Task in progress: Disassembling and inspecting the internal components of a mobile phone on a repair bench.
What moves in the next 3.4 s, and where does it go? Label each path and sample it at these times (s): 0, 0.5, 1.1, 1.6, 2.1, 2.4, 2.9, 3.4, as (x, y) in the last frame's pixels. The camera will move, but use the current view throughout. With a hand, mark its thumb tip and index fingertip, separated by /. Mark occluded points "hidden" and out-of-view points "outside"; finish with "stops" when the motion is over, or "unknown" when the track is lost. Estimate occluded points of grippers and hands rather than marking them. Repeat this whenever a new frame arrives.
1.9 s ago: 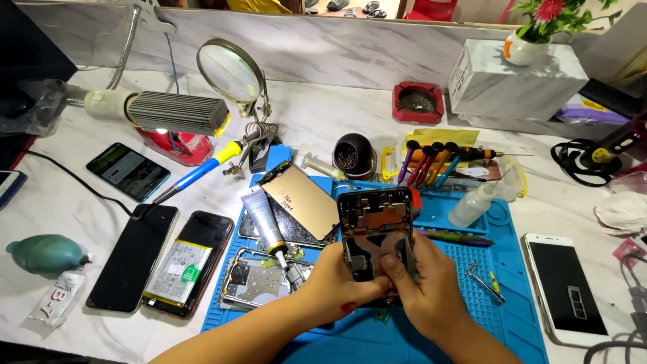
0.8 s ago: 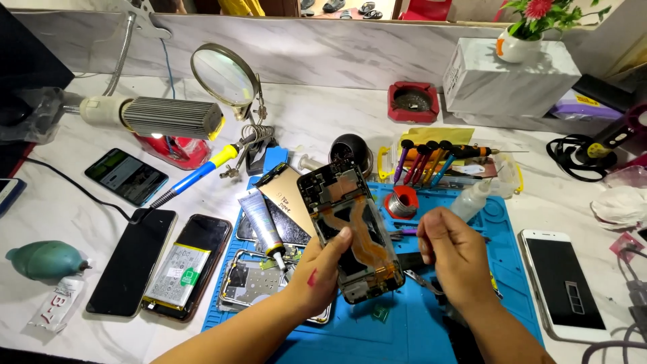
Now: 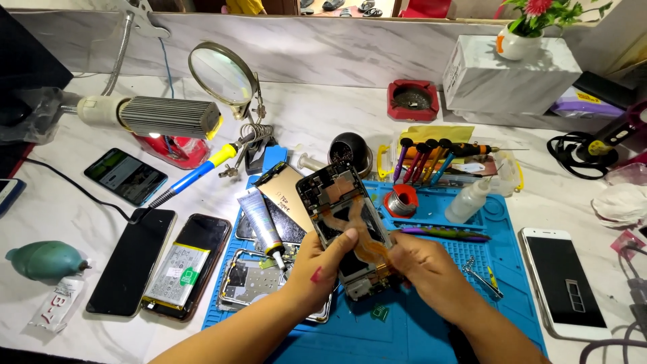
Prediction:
opened phone chassis with orange flex cables: (349, 233) (349, 234) (355, 242) (370, 254) (365, 256) (366, 257) stops
left hand: (355, 233)/(370, 233) (354, 236)/(370, 235) (367, 241)/(375, 235) (383, 259)/(386, 257) (366, 242)/(370, 236) (368, 248)/(365, 255) (373, 253)/(367, 255) (381, 249)/(371, 248)
right hand: (390, 244)/(388, 266) (392, 256)/(392, 269) (380, 249)/(393, 262) (390, 240)/(405, 262) (408, 227)/(389, 245) (394, 250)/(395, 247) (394, 261)/(399, 255) (383, 251)/(389, 235)

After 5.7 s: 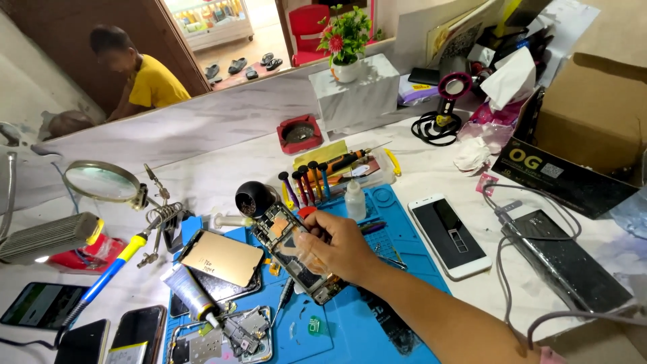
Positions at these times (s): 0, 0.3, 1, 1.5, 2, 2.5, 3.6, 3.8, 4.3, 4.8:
opened phone chassis with orange flex cables: (296, 253) (295, 251) (284, 246) (266, 256) (264, 266) (270, 257) (261, 252) (265, 251) (258, 247) (261, 247)
right hand: (301, 233)/(303, 232) (300, 232)/(301, 232) (299, 231)/(300, 228) (286, 245)/(294, 243) (284, 254)/(289, 263) (284, 237)/(294, 254) (283, 258)/(280, 255) (286, 260)/(281, 254) (281, 265)/(274, 249) (282, 264)/(280, 253)

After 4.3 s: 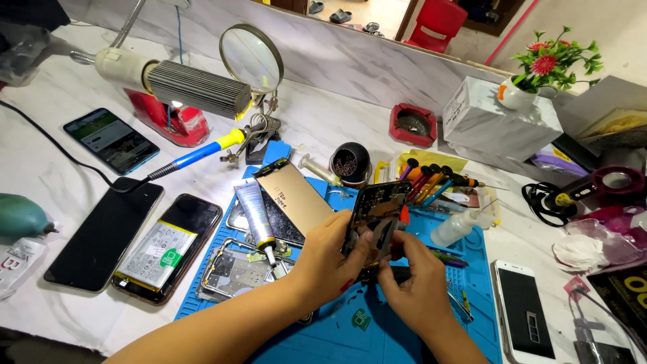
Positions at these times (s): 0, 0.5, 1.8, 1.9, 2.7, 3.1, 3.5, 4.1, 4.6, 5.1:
opened phone chassis with orange flex cables: (375, 231) (376, 232) (398, 244) (402, 244) (405, 246) (404, 233) (395, 244) (376, 220) (375, 217) (402, 243)
left hand: (368, 235)/(364, 238) (371, 237)/(368, 239) (374, 229)/(377, 242) (368, 223)/(381, 244) (381, 248)/(375, 241) (391, 255)/(391, 242) (372, 231)/(371, 256) (351, 209)/(371, 226) (374, 220)/(377, 213) (377, 235)/(374, 248)
right hand: (381, 259)/(380, 239) (380, 258)/(381, 245) (425, 232)/(421, 252) (431, 232)/(426, 253) (436, 232)/(427, 254) (470, 229)/(426, 244) (422, 237)/(416, 256) (420, 237)/(398, 257) (384, 254)/(389, 266) (391, 253)/(396, 283)

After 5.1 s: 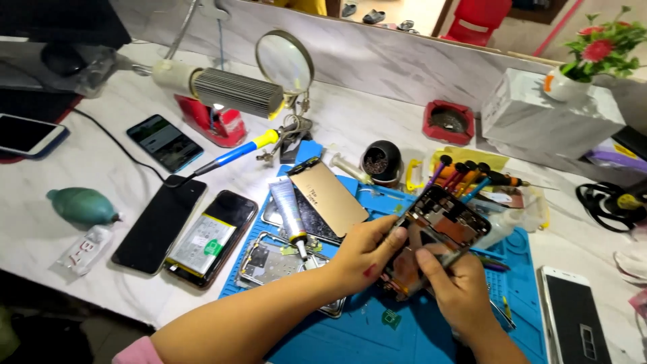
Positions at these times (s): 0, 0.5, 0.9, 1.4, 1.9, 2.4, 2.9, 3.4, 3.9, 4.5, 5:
opened phone chassis with orange flex cables: (433, 241) (459, 231) (468, 228) (468, 230) (431, 206) (434, 200) (393, 218) (395, 218) (397, 217) (423, 243) (426, 246)
left hand: (405, 231)/(403, 245) (417, 255)/(413, 246) (415, 253)/(407, 243) (415, 255)/(411, 244) (404, 227)/(408, 224) (392, 219)/(408, 222) (411, 233)/(397, 202) (391, 221)/(396, 202) (372, 207)/(398, 198) (405, 229)/(414, 243) (407, 230)/(423, 237)
right hand: (421, 250)/(426, 282) (479, 234)/(452, 246) (439, 244)/(443, 233) (440, 246)/(453, 229) (449, 239)/(446, 259) (445, 237)/(445, 261) (411, 255)/(407, 262) (415, 251)/(416, 268) (410, 254)/(418, 274) (422, 243)/(423, 235) (453, 234)/(433, 219)

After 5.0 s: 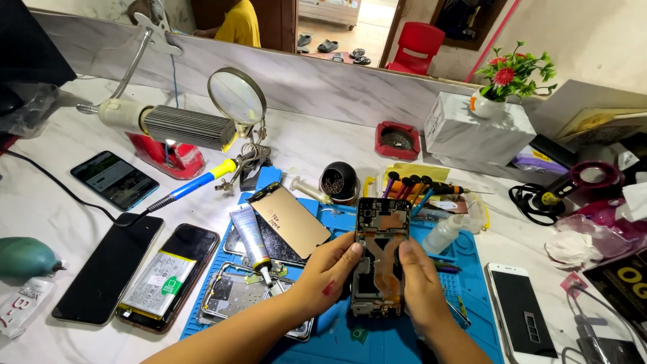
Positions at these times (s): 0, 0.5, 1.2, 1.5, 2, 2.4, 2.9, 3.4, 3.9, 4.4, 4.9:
opened phone chassis with orange flex cables: (381, 257) (381, 255) (349, 225) (352, 228) (352, 228) (353, 228) (351, 227) (362, 241) (365, 253) (359, 259) (357, 262)
left hand: (360, 244)/(377, 249) (359, 245)/(379, 244) (323, 221)/(342, 204) (326, 222)/(347, 204) (326, 222)/(346, 206) (325, 224)/(348, 208) (323, 223)/(346, 207) (337, 232)/(359, 233) (344, 237)/(361, 245) (330, 222)/(347, 231) (330, 219)/(341, 232)
right hand: (404, 243)/(387, 231) (377, 257)/(384, 228) (387, 252)/(376, 250) (372, 264)/(358, 255) (380, 267)/(362, 255) (372, 272)/(361, 258) (384, 267)/(360, 259) (397, 248)/(379, 250) (397, 248)/(390, 256) (386, 256)/(383, 264) (384, 259)/(381, 266)

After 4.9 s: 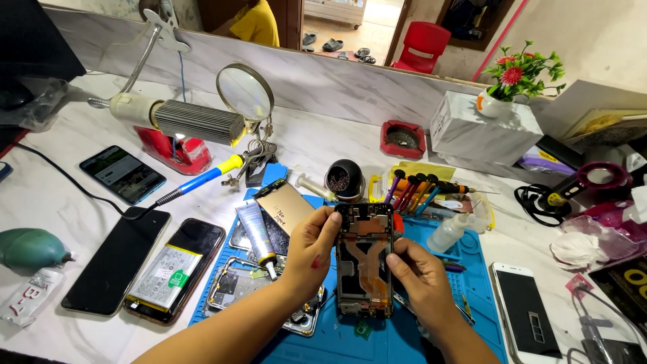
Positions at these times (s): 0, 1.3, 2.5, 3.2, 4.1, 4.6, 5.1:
opened phone chassis with orange flex cables: (364, 259) (365, 260) (367, 259) (377, 284) (380, 349) (438, 268) (442, 272)
slim silver and black screwdriver: (341, 283) (341, 283) (341, 283) (341, 283) (341, 283) (341, 283) (369, 289)
left hand: (337, 215)/(348, 228) (326, 214)/(334, 236) (338, 221)/(350, 229) (360, 235)/(363, 250) (312, 199)/(326, 195) (351, 297)/(346, 275) (367, 300)/(376, 287)
right hand: (390, 256)/(387, 263) (391, 253)/(389, 264) (392, 253)/(390, 259) (393, 255)/(384, 247) (359, 323)/(343, 317) (458, 228)/(461, 224) (462, 227)/(465, 224)

